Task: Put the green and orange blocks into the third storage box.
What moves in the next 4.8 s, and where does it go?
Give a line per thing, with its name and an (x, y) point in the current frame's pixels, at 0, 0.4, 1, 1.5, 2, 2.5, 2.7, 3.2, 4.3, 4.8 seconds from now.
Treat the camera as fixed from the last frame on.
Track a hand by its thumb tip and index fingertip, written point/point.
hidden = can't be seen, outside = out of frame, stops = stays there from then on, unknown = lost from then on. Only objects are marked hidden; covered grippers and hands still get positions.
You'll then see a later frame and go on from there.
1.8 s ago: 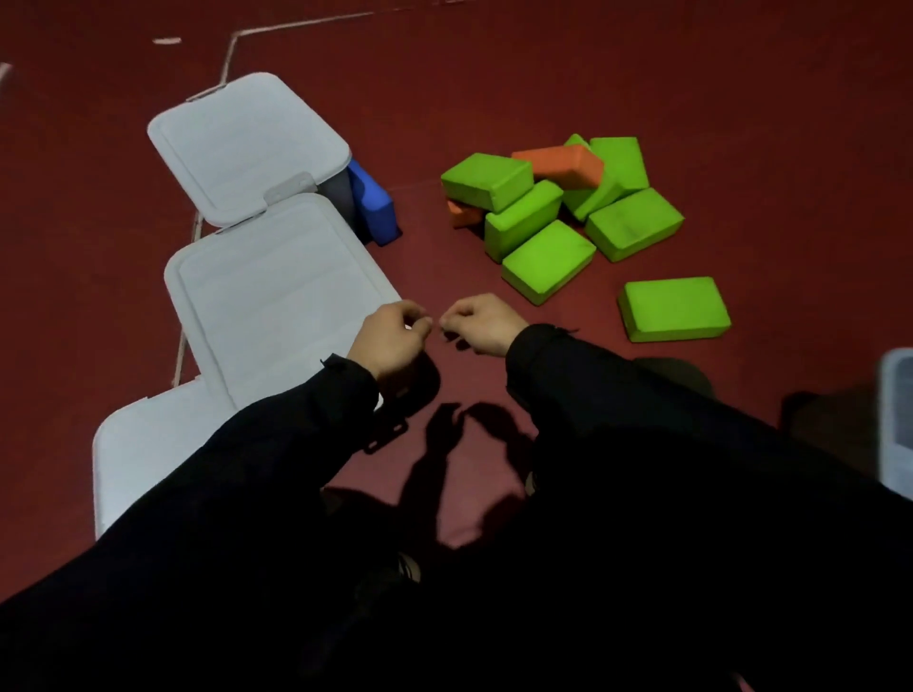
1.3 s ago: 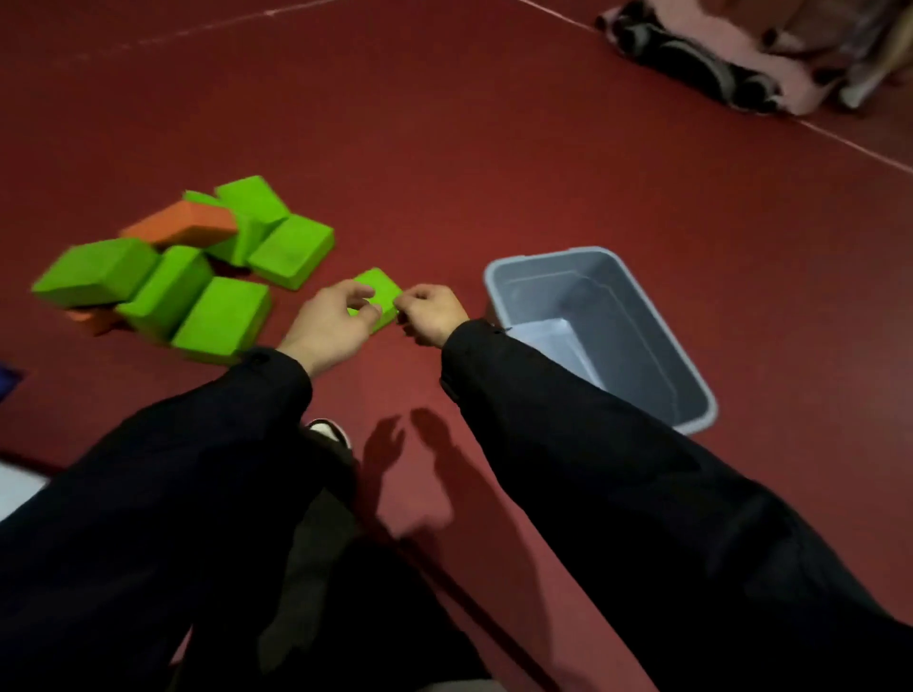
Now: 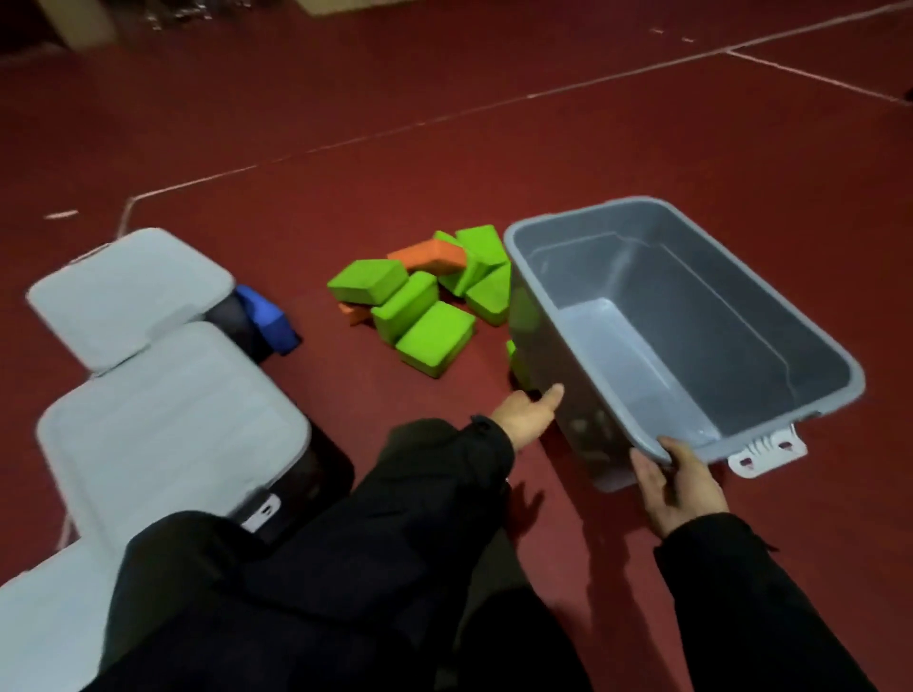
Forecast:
open gray storage box: (671, 335) (394, 308) (372, 372) (361, 368) (356, 384) stops
green foam block: (514, 360) (514, 360) (514, 360) (514, 360) (514, 360) (514, 360) (549, 351) (517, 306) (350, 485) (394, 459)
left hand: (559, 384)/(528, 402) (398, 375)/(376, 374) (327, 444)/(315, 448) (329, 439)/(323, 433) (457, 262)/(458, 275) (539, 289)/(531, 309) (537, 333)/(524, 341) (505, 309)/(500, 322) (358, 403)/(352, 399) (395, 395)/(383, 413)
right hand: (655, 443)/(651, 439) (424, 389)/(433, 372) (369, 441)/(384, 462) (398, 427)/(391, 426) (482, 282)/(480, 283) (573, 303)/(576, 306) (582, 327)/(587, 327) (544, 272)/(554, 268) (400, 427)/(367, 417) (392, 307)/(383, 312)

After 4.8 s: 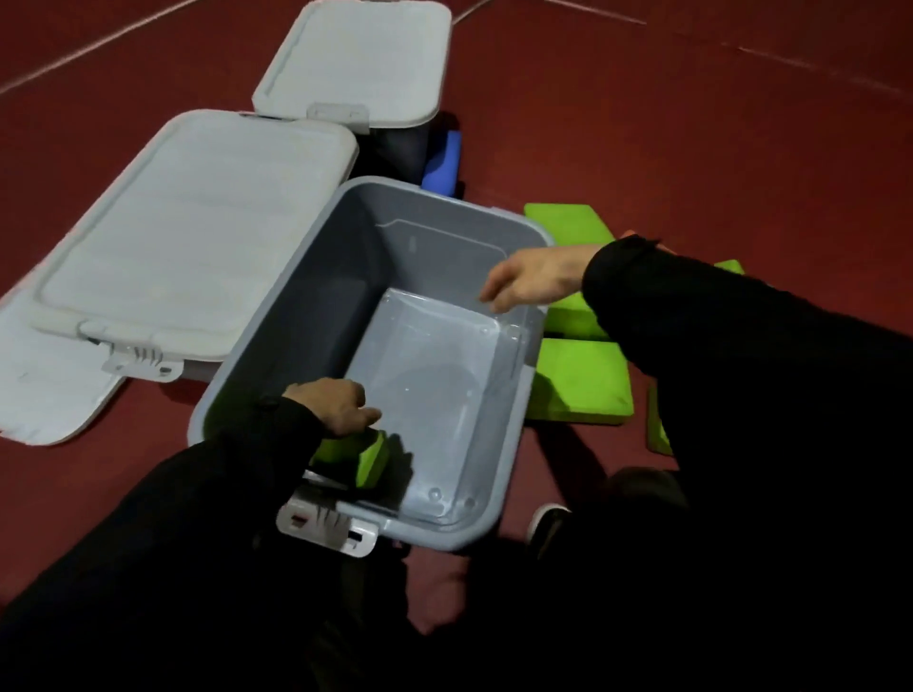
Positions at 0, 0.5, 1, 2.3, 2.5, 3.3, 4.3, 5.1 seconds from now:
green foam block: (349, 454) (318, 427) (348, 440) (312, 430) (314, 432) (291, 429) (308, 424) (308, 424)
green foam block: (581, 380) (575, 378) (592, 364) (435, 434) (421, 438) (413, 464) (428, 469) (428, 469)
green foam block: (659, 421) (659, 421) (659, 421) (659, 421) (659, 421) (659, 421) (659, 421) (715, 435)
left hand: (380, 412)/(359, 409) (421, 414)/(399, 393) (338, 486)/(370, 406) (332, 476)/(334, 405) (346, 481)/(352, 413) (394, 468)/(397, 417) (513, 371)/(510, 373) (696, 330)/(719, 273)
right hand: (491, 308)/(483, 302) (592, 388)/(634, 385) (598, 381)/(648, 379) (464, 477)/(448, 387) (442, 480)/(433, 395) (424, 506)/(401, 421) (526, 378)/(521, 380) (748, 428)/(759, 469)

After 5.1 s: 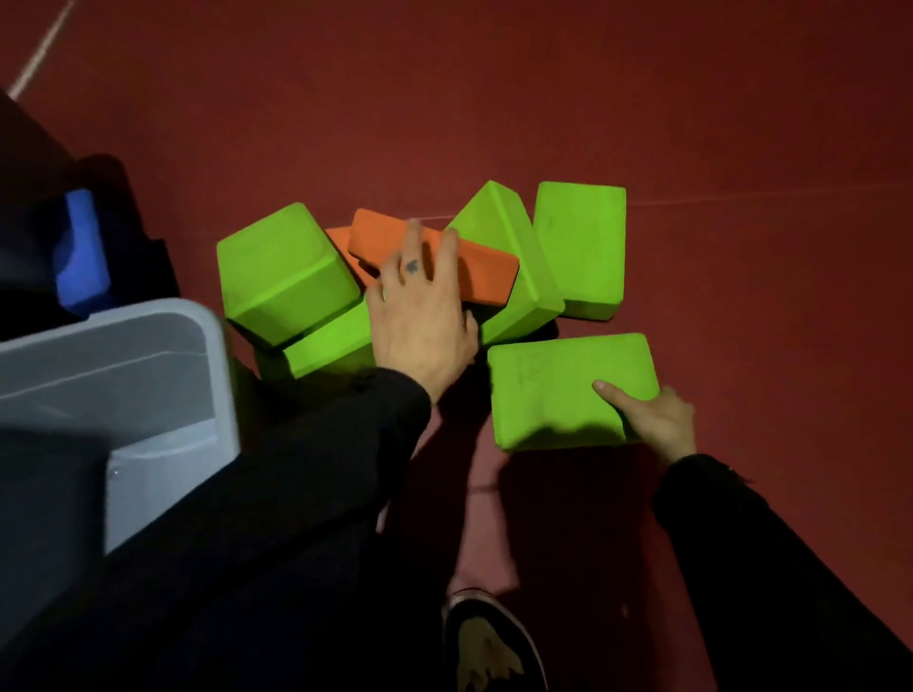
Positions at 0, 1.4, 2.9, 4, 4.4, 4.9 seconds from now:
green foam block: (573, 391) hidden outside (149, 664) (119, 683) (119, 683)
orange foam block: (434, 257) outside outside outside outside outside
left hand: (464, 319)/(445, 235) outside (8, 690)/(68, 640) (10, 674)/(38, 626) (8, 567)/(35, 546) (344, 304)/(335, 309)
right hand: (595, 377)/(634, 395) outside outside/(130, 619) outside/(129, 606) (80, 641)/(98, 613) (380, 306)/(369, 299)

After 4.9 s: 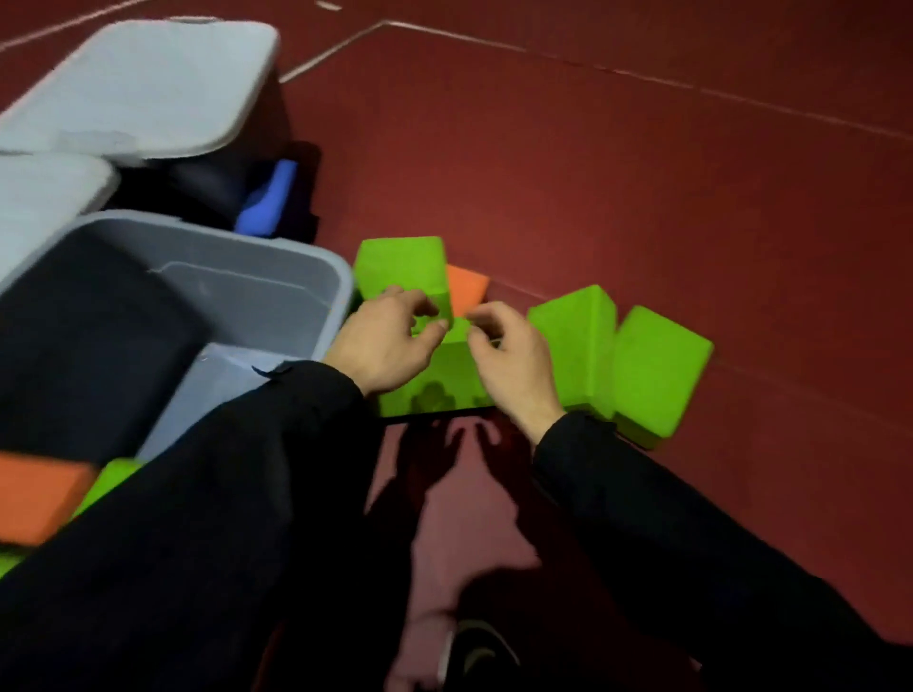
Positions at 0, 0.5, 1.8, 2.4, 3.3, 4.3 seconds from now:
green foam block: (575, 347) (576, 358) (100, 162) (8, 405) (24, 422) outside
green foam block: (658, 374) (658, 374) (583, 146) (27, 305) (83, 352) (145, 446)
left hand: (448, 320)/(436, 322) (505, 390)/(494, 406) outside (44, 427)/(82, 336) (90, 439)/(102, 372) (205, 363)/(225, 345)
right hand: (471, 335)/(464, 327) (588, 379)/(611, 395) (734, 183)/(809, 174) (54, 321)/(78, 143) (92, 363)/(84, 241) (280, 310)/(277, 298)

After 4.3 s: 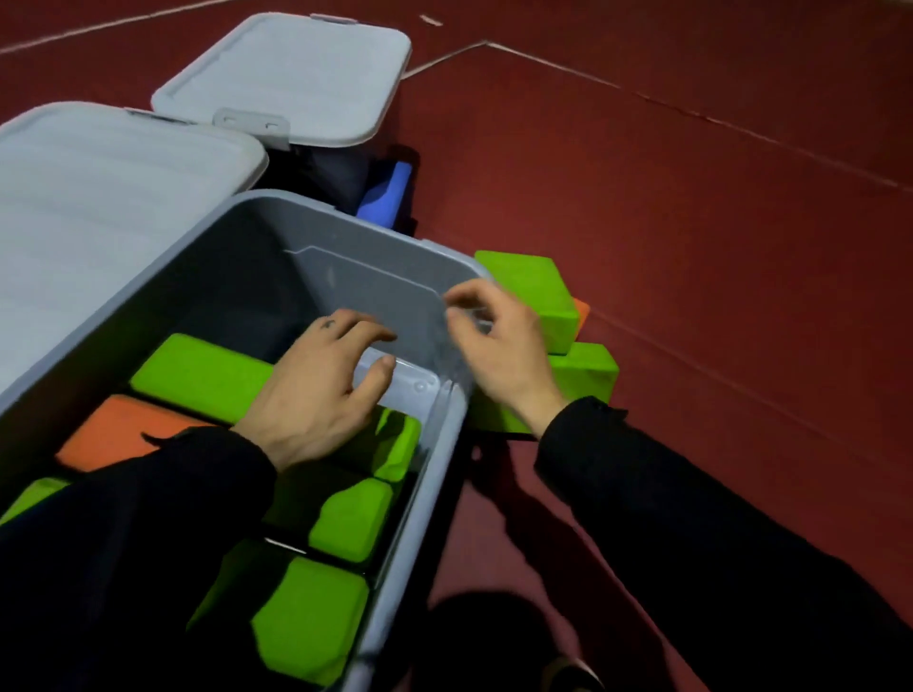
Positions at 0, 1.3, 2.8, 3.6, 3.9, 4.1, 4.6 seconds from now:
green foam block: (531, 293) (611, 247) (305, 219) (283, 303) (275, 320) (282, 330) (282, 336)
green foam block: (578, 378) (578, 378) (595, 282) (411, 271) (419, 295) (418, 302) (380, 353)
left hand: (388, 357)/(393, 341) (475, 441)/(488, 404) (283, 269)/(195, 151) (214, 323)/(235, 247) (215, 342)/(218, 272) (230, 362)/(252, 258) (243, 349)/(255, 282)
right hand: (455, 315)/(448, 302) (642, 245)/(685, 222) (579, 291)/(645, 242) (411, 306)/(471, 212) (434, 344)/(476, 249) (439, 347)/(469, 252) (407, 401)/(392, 307)

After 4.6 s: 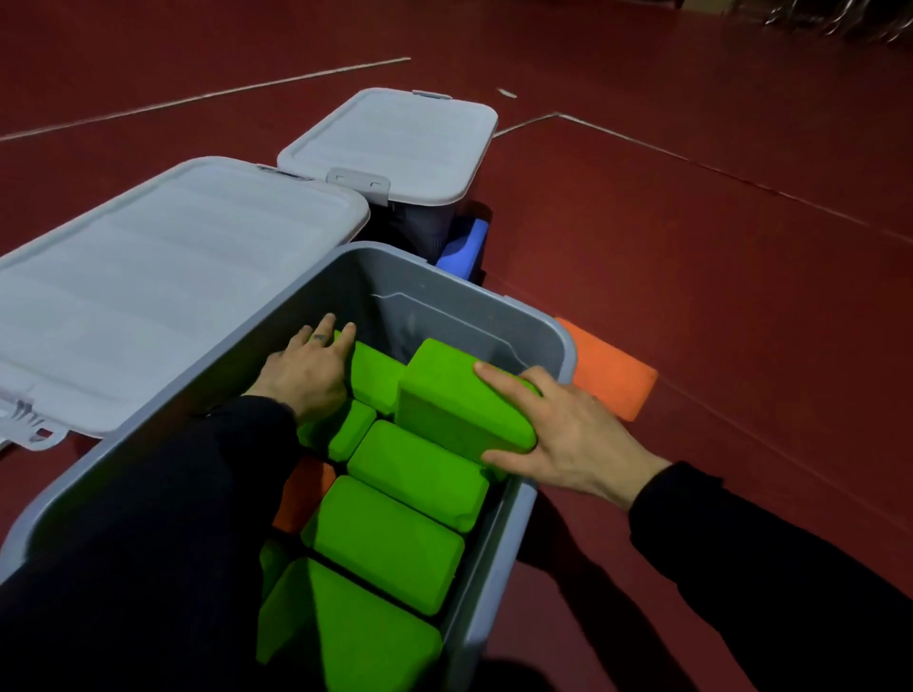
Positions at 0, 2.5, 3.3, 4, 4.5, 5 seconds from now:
green foam block: (464, 402) (468, 427) stops
orange foam block: (609, 371) hidden (524, 181) (380, 220) (393, 273) (370, 305)
blue foam block: (464, 247) hidden outside (580, 220) (556, 278) (503, 342)

